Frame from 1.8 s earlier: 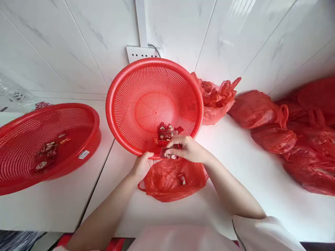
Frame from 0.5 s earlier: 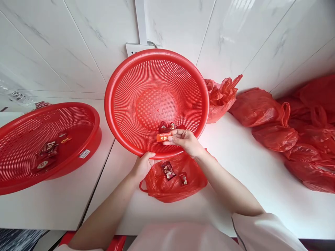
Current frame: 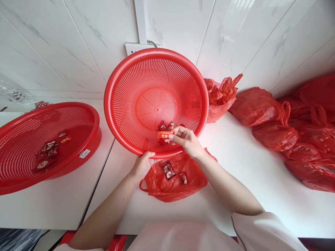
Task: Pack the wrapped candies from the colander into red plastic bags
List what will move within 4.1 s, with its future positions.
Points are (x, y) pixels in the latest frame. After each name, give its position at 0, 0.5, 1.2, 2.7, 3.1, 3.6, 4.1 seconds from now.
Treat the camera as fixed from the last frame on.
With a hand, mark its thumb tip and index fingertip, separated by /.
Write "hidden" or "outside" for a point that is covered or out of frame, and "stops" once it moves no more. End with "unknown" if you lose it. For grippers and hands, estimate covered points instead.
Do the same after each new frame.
orange-red wrapped candy: (165, 135) (166, 135) (167, 138) (175, 169) stops
dark red candy with gold mark: hidden hidden hidden (165, 133) (172, 146) (168, 134) (162, 134)
left hand: (156, 152)/(161, 139) (156, 152)/(161, 140) (156, 152)/(162, 140) (157, 153)/(163, 145) (157, 153)/(167, 151) (157, 152)/(164, 146) (157, 153)/(164, 148)
right hand: (170, 137)/(171, 135) (170, 137)/(169, 134) (168, 141)/(167, 138) (172, 138)/(169, 131) (177, 134)/(177, 139) (173, 136)/(177, 124) (172, 129)/(167, 130)

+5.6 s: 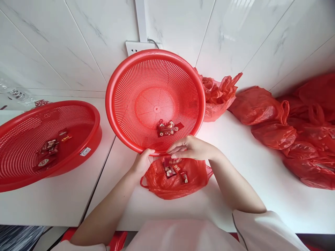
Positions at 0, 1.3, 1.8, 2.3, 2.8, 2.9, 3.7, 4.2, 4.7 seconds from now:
red plastic colander: (155, 104) (171, 110) (152, 103) (165, 108) (157, 111) (157, 109) (167, 111) (170, 108) (159, 104)
dark red candy with gold mark: (173, 160) hidden (183, 165) stops
dark red candy with white label: hidden (171, 136) (171, 146) (166, 165) stops
red candy with round white logo: hidden hidden hidden (172, 133) (172, 136) (173, 137) (179, 171) stops
small red wrapped candy: hidden hidden hidden hidden hidden hidden (174, 140) (175, 142) (175, 190)
left hand: (156, 150)/(164, 148) (161, 156)/(169, 148) (153, 150)/(161, 145) (158, 155)/(166, 149) (156, 153)/(165, 145) (156, 152)/(165, 146) (159, 154)/(167, 148) (160, 155)/(167, 150) (157, 152)/(164, 144)
right hand: (174, 156)/(168, 155) (172, 136)/(169, 134) (177, 149)/(169, 149) (173, 144)/(174, 136) (174, 141)/(177, 144) (176, 146)/(176, 148) (174, 141)/(173, 143) (172, 149)/(171, 146) (172, 148)/(169, 152)

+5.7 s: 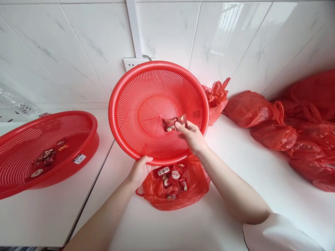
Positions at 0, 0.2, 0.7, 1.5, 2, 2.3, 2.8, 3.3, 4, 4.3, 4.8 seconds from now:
red plastic colander: (159, 115) (158, 116) (159, 116) (160, 116) (159, 114) (152, 113) (142, 106) (159, 66) (129, 95) (6, 156) (6, 184)
red plastic colander: (47, 151) (47, 151) (47, 151) (47, 151) (47, 151) (47, 151) (47, 151) (30, 159) (129, 137) (130, 135) (135, 129)
dark red candy with gold pattern: (174, 123) (171, 124) (170, 121) (172, 128) (170, 134) (171, 167) (165, 195) stops
left hand: (153, 157)/(162, 151) (153, 157)/(162, 151) (154, 158)/(162, 152) (155, 159)/(162, 154) (153, 157)/(161, 151) (150, 155)/(158, 151) (141, 151)/(149, 147) (95, 152)/(74, 149) (120, 141)/(116, 138) unknown
right hand: (177, 124)/(176, 124) (180, 119)/(177, 129) (175, 126)/(173, 124) (173, 127)/(173, 127) (169, 134)/(171, 132) (166, 159)/(169, 160) (174, 142)/(175, 132) (193, 120)/(199, 115) (177, 138)/(182, 126) (131, 166)/(135, 151) (60, 192)/(72, 171)

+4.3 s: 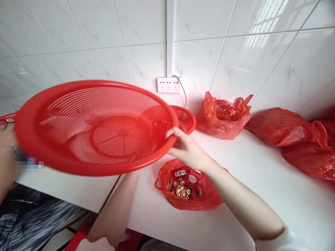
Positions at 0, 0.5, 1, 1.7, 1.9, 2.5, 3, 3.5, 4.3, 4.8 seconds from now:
red plastic colander: (104, 129) (80, 152) (96, 146) stops
red plastic colander: (158, 133) (163, 127) (168, 120) stops
red plastic bag: (189, 186) (189, 186) (189, 186) (202, 157) (205, 149) (191, 154) (195, 152) (198, 155) (233, 138) (225, 160)
right hand: (164, 149)/(167, 141) (110, 164)/(116, 153) (161, 158)/(156, 151) (272, 112)/(268, 111) (254, 106)/(245, 106) (213, 129)/(206, 125) (211, 131)/(204, 127) (208, 131)/(202, 127) (260, 130)/(257, 128) (213, 159)/(211, 141)

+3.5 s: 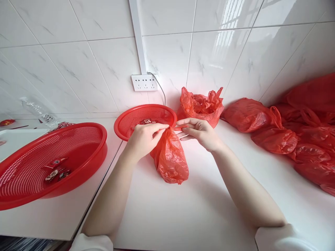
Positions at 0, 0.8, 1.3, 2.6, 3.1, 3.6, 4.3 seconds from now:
red plastic bag: (171, 157) (200, 134) (200, 156) hidden outside stops
red plastic bag: hidden hidden hidden hidden hidden (200, 89) (169, 113)
left hand: (163, 131)/(169, 129) (149, 132)/(152, 129) (160, 138)/(161, 132) (151, 134)/(150, 128) (154, 137)/(154, 133) (156, 139)/(156, 136) (165, 121)/(161, 106)
right hand: (183, 129)/(178, 125) (230, 122)/(227, 120) (193, 156)/(190, 137) unknown

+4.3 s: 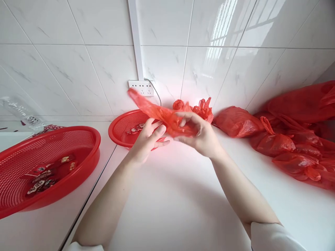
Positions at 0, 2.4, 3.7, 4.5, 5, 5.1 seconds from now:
red plastic colander: (135, 128) (135, 128) (135, 128) (152, 123) (157, 117) (158, 117)
red plastic bag: (167, 119) (166, 173) (168, 178) stops
left hand: (164, 127)/(159, 112) (158, 163)/(157, 161) (139, 143)/(147, 151) (150, 162)/(154, 157) (153, 164)/(156, 159) (153, 164)/(156, 161)
right hand: (176, 138)/(177, 116) (188, 176)/(179, 171) (178, 163)/(173, 161) (179, 142)/(177, 142) (169, 159)/(165, 150) (169, 161)/(164, 152)

